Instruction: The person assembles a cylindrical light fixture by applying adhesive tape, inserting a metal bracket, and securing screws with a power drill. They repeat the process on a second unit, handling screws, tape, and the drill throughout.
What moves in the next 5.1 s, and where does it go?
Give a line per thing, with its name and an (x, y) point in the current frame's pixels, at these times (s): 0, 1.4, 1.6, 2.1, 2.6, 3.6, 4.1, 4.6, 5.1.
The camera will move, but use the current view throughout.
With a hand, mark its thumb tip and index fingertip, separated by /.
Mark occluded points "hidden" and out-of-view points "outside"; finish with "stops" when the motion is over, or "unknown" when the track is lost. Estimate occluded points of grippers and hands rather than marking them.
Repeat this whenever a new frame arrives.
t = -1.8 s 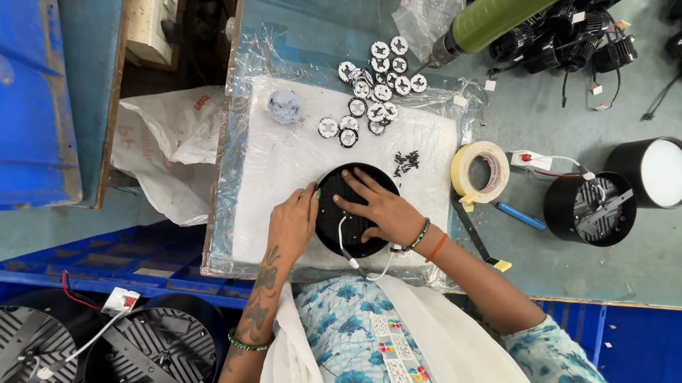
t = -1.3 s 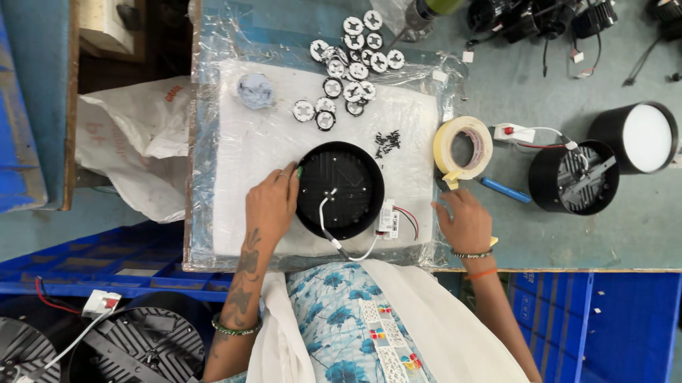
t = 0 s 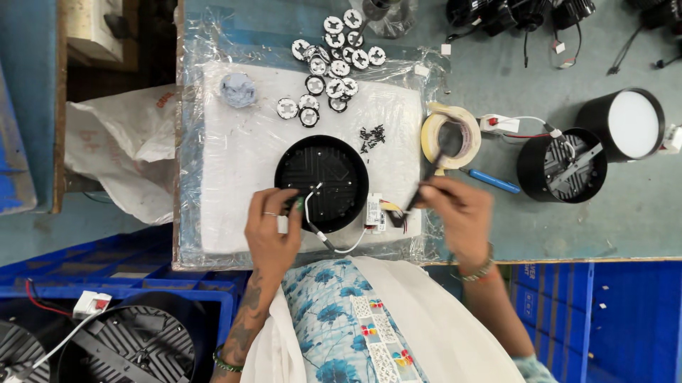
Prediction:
black cylindrical light housing: (322, 184) (294, 174) (294, 174) (332, 176) (341, 191) (326, 186) (320, 169) (319, 152) (325, 171)
flat dark metal bracket: (424, 186) (330, 172) (329, 173) (335, 172) (340, 179) (336, 179) (329, 173) (328, 160) (324, 176)
left hand: (293, 204)/(291, 190) (315, 221)/(312, 221) (316, 223)/(312, 226) (342, 224)/(347, 221) (363, 244)/(368, 243) (327, 255)/(321, 245) (302, 234)/(293, 206) (314, 156)/(301, 127) (328, 156)/(330, 156)
right hand: (426, 191)/(424, 184) (318, 175)/(312, 173) (325, 172)/(323, 158) (369, 203)/(358, 196) (362, 254)/(364, 248) (340, 249)/(347, 247) (328, 219)/(329, 217) (327, 172)/(323, 166) (367, 152)/(357, 145)

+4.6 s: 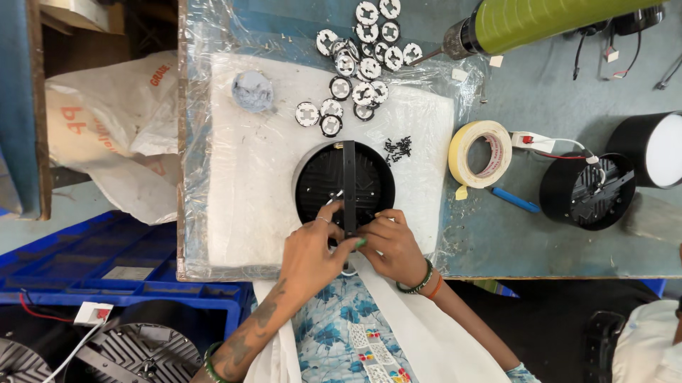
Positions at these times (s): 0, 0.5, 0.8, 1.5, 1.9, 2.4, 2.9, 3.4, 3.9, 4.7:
black cylindrical light housing: (344, 188) (348, 204) (348, 204) (351, 214) (352, 206) (348, 215) (345, 218) (346, 222) (345, 224) (357, 244)
flat dark metal bracket: (350, 188) (361, 205) (368, 218) (357, 250) (350, 230) (351, 241) (358, 243) (358, 239) (356, 252) hidden
left hand: (353, 240)/(341, 206) (365, 234)/(366, 229) (370, 246)/(366, 243) (355, 244)/(358, 248) (346, 229)/(352, 231) (352, 243)/(348, 232) (355, 281)/(305, 214) (354, 278)/(307, 211) (348, 276)/(298, 219) (380, 341)/(364, 295)
right hand: (361, 246)/(359, 241) (404, 232)/(395, 224) (414, 207)/(419, 190) (360, 203)/(354, 192) (352, 181)/(349, 175) (356, 213)/(363, 183) (357, 301)/(406, 213) (353, 292)/(405, 206) (374, 276)/(412, 212) (414, 290)/(420, 272)

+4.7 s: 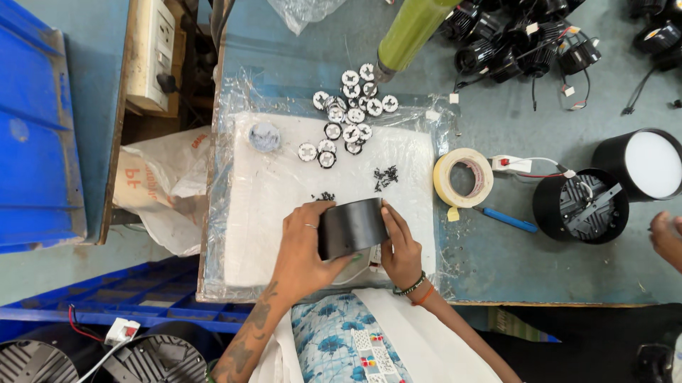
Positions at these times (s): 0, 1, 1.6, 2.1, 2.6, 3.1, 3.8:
black cylindrical light housing: (351, 228) (359, 231) (354, 231) (353, 230) (349, 240) stops
yellow adhesive tape roll: (462, 178) (462, 178) (462, 178) (462, 178) (462, 178) (467, 181) (422, 144)
left hand: (353, 255)/(331, 203) (363, 255)/(348, 204) (359, 256)/(346, 207) (361, 254)/(347, 208) (356, 263)/(340, 219) (355, 264)/(339, 221) (358, 262)/(342, 217)
right hand: (392, 237)/(387, 206) (373, 262)/(374, 252) (370, 257)/(376, 226) (386, 250)/(388, 226) (494, 240)/(496, 236) (456, 205)/(466, 191) (492, 193)/(495, 180)

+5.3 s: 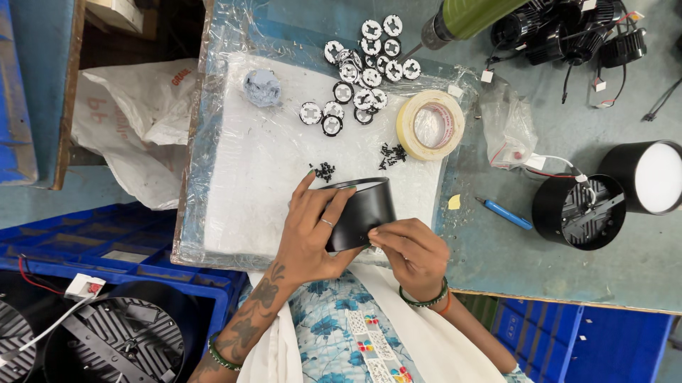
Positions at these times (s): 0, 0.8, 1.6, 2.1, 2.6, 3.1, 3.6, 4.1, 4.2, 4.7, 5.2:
black cylindrical light housing: (354, 215) (356, 216) (359, 222) (350, 228) (350, 232) (349, 233) (350, 233) (351, 233) (351, 233) (353, 231) (353, 226)
green power drill: (474, 15) (474, 15) outside (633, 269) (604, 353) (603, 359) (597, 364) (600, 360) (600, 358) (604, 338) (601, 316)
small silver screw: (373, 233) (379, 232) (373, 245) (371, 248) (368, 251) (370, 249) (371, 249) (371, 250) (372, 250) (372, 247) (374, 242)
left hand: (361, 242)/(352, 191) (369, 240)/(363, 186) (366, 243)/(358, 191) (362, 251)/(353, 201) (363, 254)/(355, 204) (365, 257)/(355, 205) (368, 256)/(358, 204) (370, 257)/(358, 204) (370, 257)/(358, 204) (369, 255)/(358, 202) (374, 252)/(361, 193)
right hand: (376, 238)/(376, 231) (387, 242)/(377, 236) outside outside/(528, 238) outside/(580, 311) outside/(566, 311) outside/(546, 317) outside/(554, 319) outside/(552, 318) outside/(541, 301) outside/(528, 289)

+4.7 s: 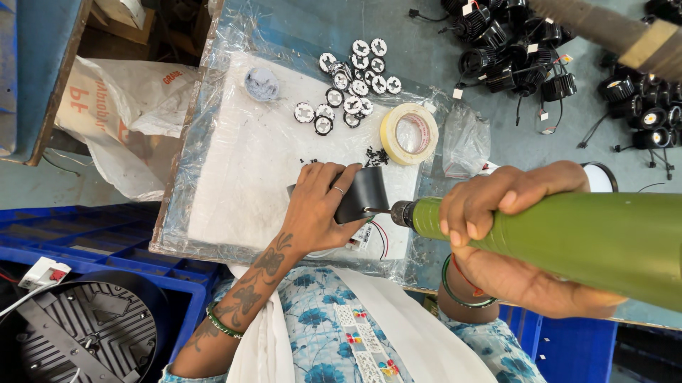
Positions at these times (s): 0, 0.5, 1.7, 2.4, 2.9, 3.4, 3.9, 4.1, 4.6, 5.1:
black cylindrical light housing: (348, 195) (349, 190) (325, 202) (331, 245) (331, 242) (337, 237) stops
green power drill: (565, 236) (561, 230) hidden hidden (474, 82) stops
left hand: (362, 220)/(355, 165) (367, 217)/(358, 158) (267, 219)/(271, 176) (337, 274)/(335, 211) (339, 266)/(330, 211) (337, 266)/(348, 226) (341, 267)/(351, 227) (337, 259)/(350, 224) (335, 251)/(350, 222) (346, 262)/(353, 226)
right hand: (642, 290)/(518, 204) (617, 285)/(507, 200) (359, 234)/(379, 184) (344, 275)/(344, 213) (350, 263)/(350, 214) (353, 266)/(350, 256) (342, 268)/(342, 245) (339, 270)/(338, 250) (338, 271)/(336, 257) (344, 279)/(343, 257)

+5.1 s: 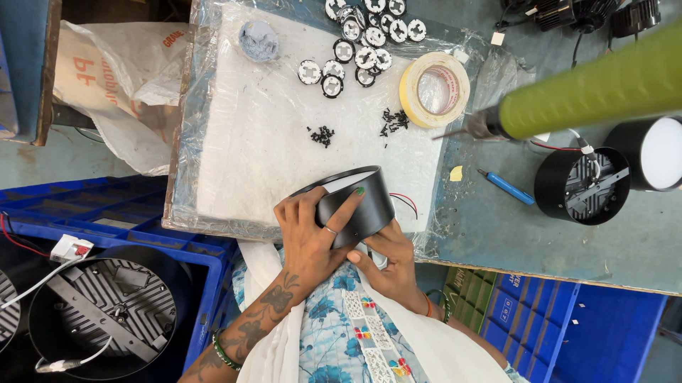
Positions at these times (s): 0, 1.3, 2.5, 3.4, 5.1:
black cylindrical light housing: (346, 209) (349, 207) (365, 203) (352, 203) (355, 200)
green power drill: (586, 94) (586, 94) (586, 94) (586, 94) outside
left hand: (355, 235)/(360, 198) (357, 241)/(365, 193) (365, 237)/(378, 186) (376, 232)/(384, 181) (373, 228)/(386, 178)
right hand: (351, 254)/(351, 231) (450, 194)/(449, 192) (493, 96)/(492, 70) (389, 228)/(403, 208) outside

